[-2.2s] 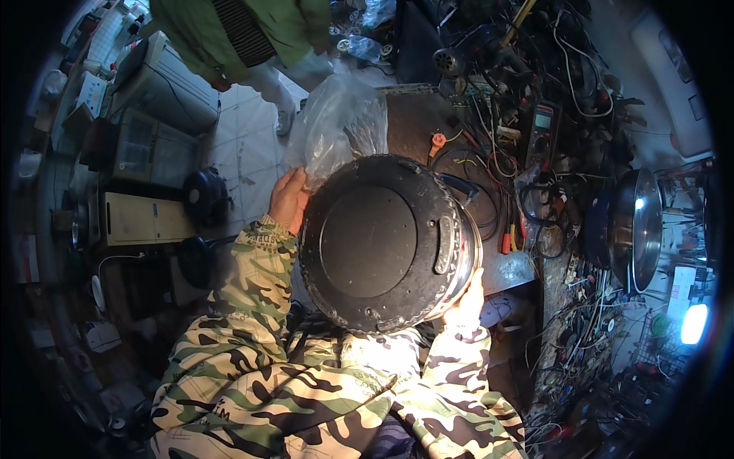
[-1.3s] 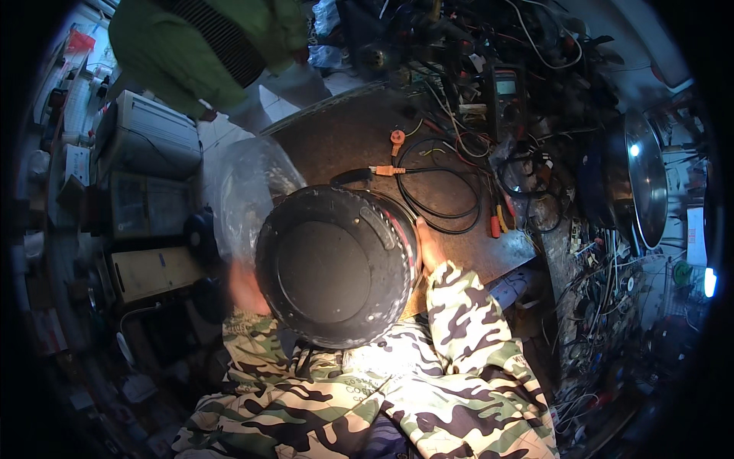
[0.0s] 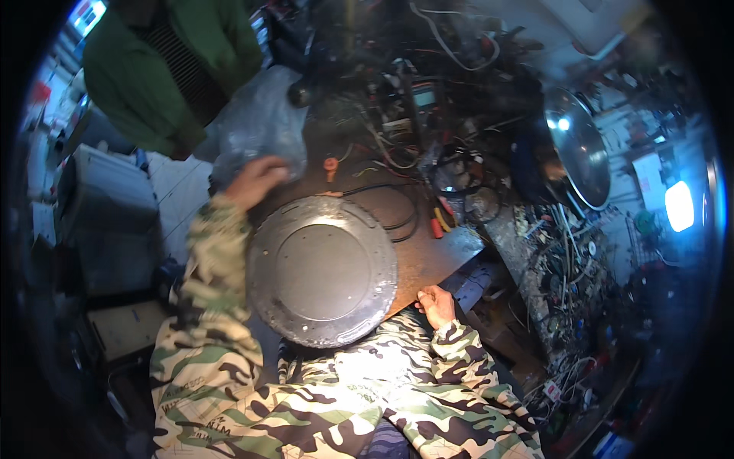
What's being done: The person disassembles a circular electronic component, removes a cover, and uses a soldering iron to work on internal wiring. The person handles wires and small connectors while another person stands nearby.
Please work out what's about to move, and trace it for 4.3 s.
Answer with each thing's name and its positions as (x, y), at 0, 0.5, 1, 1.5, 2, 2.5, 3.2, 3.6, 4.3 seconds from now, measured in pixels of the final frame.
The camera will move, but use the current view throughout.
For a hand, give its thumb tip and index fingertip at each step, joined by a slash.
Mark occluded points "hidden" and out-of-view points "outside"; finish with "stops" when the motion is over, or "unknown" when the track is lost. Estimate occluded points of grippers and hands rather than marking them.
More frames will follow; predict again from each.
round black electric cooker base: (322, 271) (313, 269) (295, 276) (298, 279) (283, 286) (282, 279) (330, 269) (330, 269) (345, 260)
large clear plastic bag: (259, 124) (297, 116) (297, 116) (297, 116) (297, 116) hidden hidden hidden hidden
coiled black power cord with plastic wrap: (462, 187) (462, 187) (462, 187) (452, 176) (453, 171) (565, 257) hidden hidden hidden
left hand: (282, 172)/(286, 167) (249, 257)/(235, 237) (220, 262)/(219, 254) (223, 264)/(230, 263) (211, 276)/(215, 276) (217, 261)/(213, 257) (416, 306)/(419, 267) (414, 289)/(421, 274) (375, 278)/(379, 262)
right hand: (420, 292)/(419, 293) (466, 243)/(465, 242) (476, 238)/(474, 237) (448, 219)/(460, 184) (446, 192)/(457, 185) (577, 277)/(577, 275) (523, 263)/(527, 254) (405, 311)/(393, 307) (516, 228)/(521, 221)

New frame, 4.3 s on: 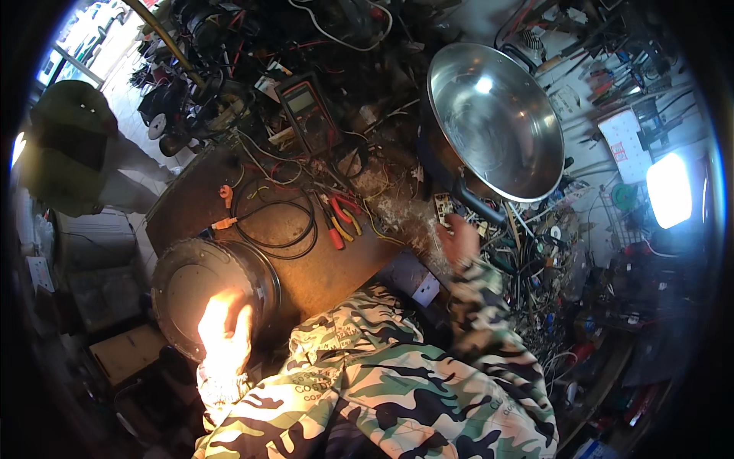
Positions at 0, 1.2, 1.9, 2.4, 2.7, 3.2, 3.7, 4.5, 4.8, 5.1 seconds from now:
worn cordless electric screwdriver: hidden (343, 239) (238, 236) (211, 247) (202, 235) (210, 237) (210, 234) stops
left hand: (242, 309)/(239, 296) (178, 305)/(165, 295) (181, 310)/(168, 298) (182, 312)/(169, 299) (188, 310)/(170, 296) (186, 312)/(168, 299) (183, 310)/(168, 297) stops
right hand: (438, 225)/(447, 215) (356, 297)/(349, 249) (249, 260)/(249, 229) (228, 257)/(203, 223) (211, 248)/(209, 216) (220, 245)/(213, 219) (223, 239)/(213, 213) stops

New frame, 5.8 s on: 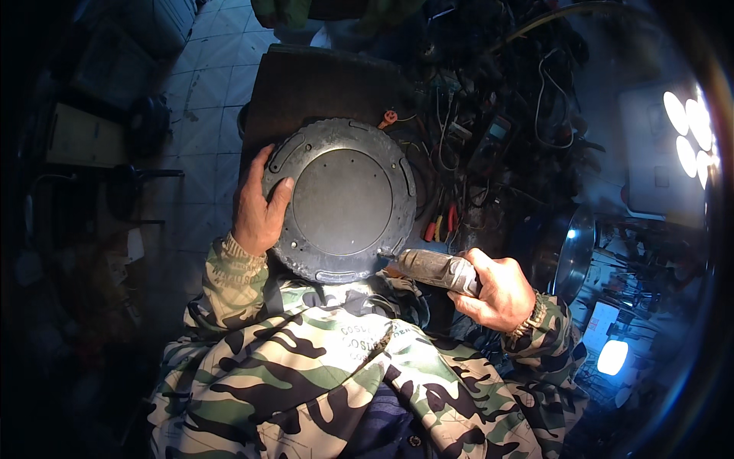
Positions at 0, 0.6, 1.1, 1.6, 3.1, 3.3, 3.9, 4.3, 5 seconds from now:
worn cordless electric screwdriver: (439, 271) (440, 268) (431, 281) (435, 271) (427, 272) (427, 270) (450, 268) (379, 267) (347, 273)
left hand: (289, 180)/(270, 147) (292, 179)/(274, 146) (292, 179)/(273, 146) (294, 177)/(274, 145) (289, 183)/(276, 152) (290, 185)/(275, 154) (271, 175)/(273, 154) stops
right hand: (456, 298)/(461, 271) (455, 297)/(461, 270) (453, 303)/(451, 268) (440, 300)/(462, 270) (434, 299)/(457, 271) (436, 295)/(458, 268) (453, 299)/(460, 270) (394, 300)/(401, 261) (378, 296)/(376, 264)

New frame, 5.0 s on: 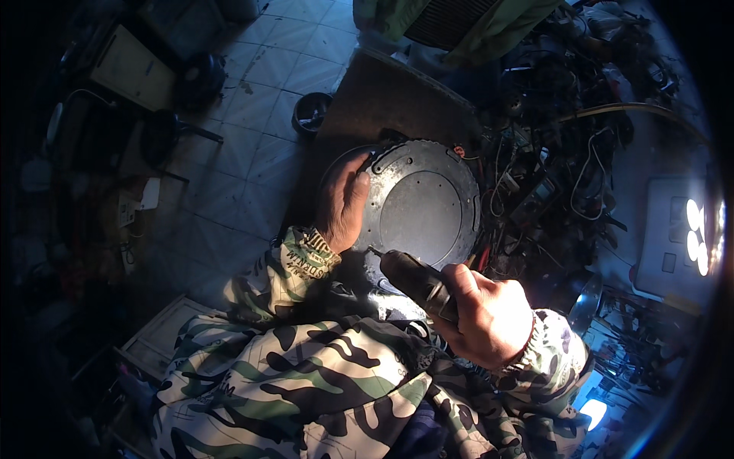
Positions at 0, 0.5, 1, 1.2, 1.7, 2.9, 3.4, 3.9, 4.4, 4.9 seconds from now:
worn cordless electric screwdriver: (422, 285) (416, 283) (415, 288) (416, 288) (423, 288) (476, 195) (480, 178) (473, 185) (473, 182) (478, 186)
left hand: (365, 175)/(367, 154) (369, 179)/(370, 157) (361, 234)/(365, 190) (366, 267)/(381, 232) (368, 263)/(382, 241) (371, 267)/(372, 256) (391, 206)/(369, 135) (403, 215)/(395, 151) stops
right hand: (443, 311)/(453, 282) (440, 309)/(450, 277) (445, 324)/(450, 285) (452, 313)/(453, 286) (457, 326)/(454, 280) (483, 228)/(496, 201) (495, 207)/(501, 175) (500, 210)/(496, 178) (499, 207)/(496, 175) (503, 210)/(503, 181)

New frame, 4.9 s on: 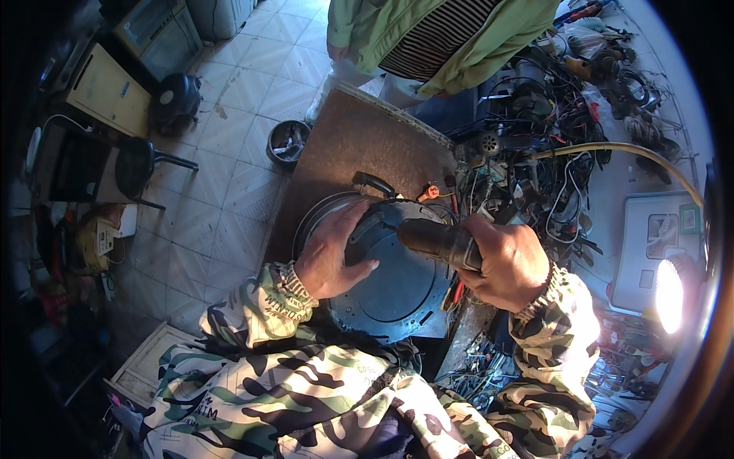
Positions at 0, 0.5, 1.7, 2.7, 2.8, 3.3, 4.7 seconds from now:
round black electric cooker base: (381, 266) (380, 267) (385, 270) (391, 275) (387, 275) (372, 274) (364, 280)
worn cordless electric screwdriver: (442, 241) (442, 242) (424, 276) hidden hidden hidden hidden
left hand: (371, 262)/(363, 202) (368, 259)/(360, 202) (344, 219)/(336, 185) (355, 234)/(346, 203) (335, 205)/(342, 196) (347, 201)/(351, 203) (354, 205)/(360, 202)
right hand: (466, 262)/(467, 236) (465, 262)/(468, 239) (416, 290)/(435, 279) (427, 252)/(445, 223) (419, 221)/(434, 192) (382, 217)/(379, 191) (376, 207)/(376, 202)

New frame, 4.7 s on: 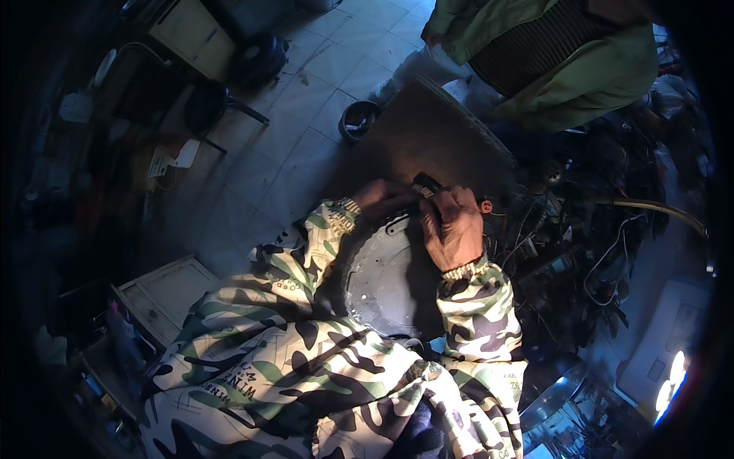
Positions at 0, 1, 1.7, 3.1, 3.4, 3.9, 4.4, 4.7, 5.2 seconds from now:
round black electric cooker base: (396, 273) (400, 271) (400, 279) (408, 252) (412, 253) (419, 259) (420, 261) (422, 264) (430, 273)
worn cordless electric screwdriver: hidden hidden hidden (441, 290) (472, 305) (464, 363) (474, 284) (478, 272) (485, 248)
left hand: (414, 201)/(421, 200) (417, 207)/(425, 203) (405, 201)/(408, 199) (414, 192)/(399, 175) (420, 196)/(406, 174) (427, 205)/(412, 182) (434, 202)/(419, 189) (434, 205)/(420, 194) (448, 215)/(434, 199)
right hand: (431, 207)/(433, 203) (424, 208)/(424, 190) (419, 204)/(419, 193) (426, 309)/(452, 297) (461, 311)/(471, 308) (453, 386)/(479, 363) (463, 316)/(489, 288) (469, 304)/(489, 276) (500, 286)/(511, 252)

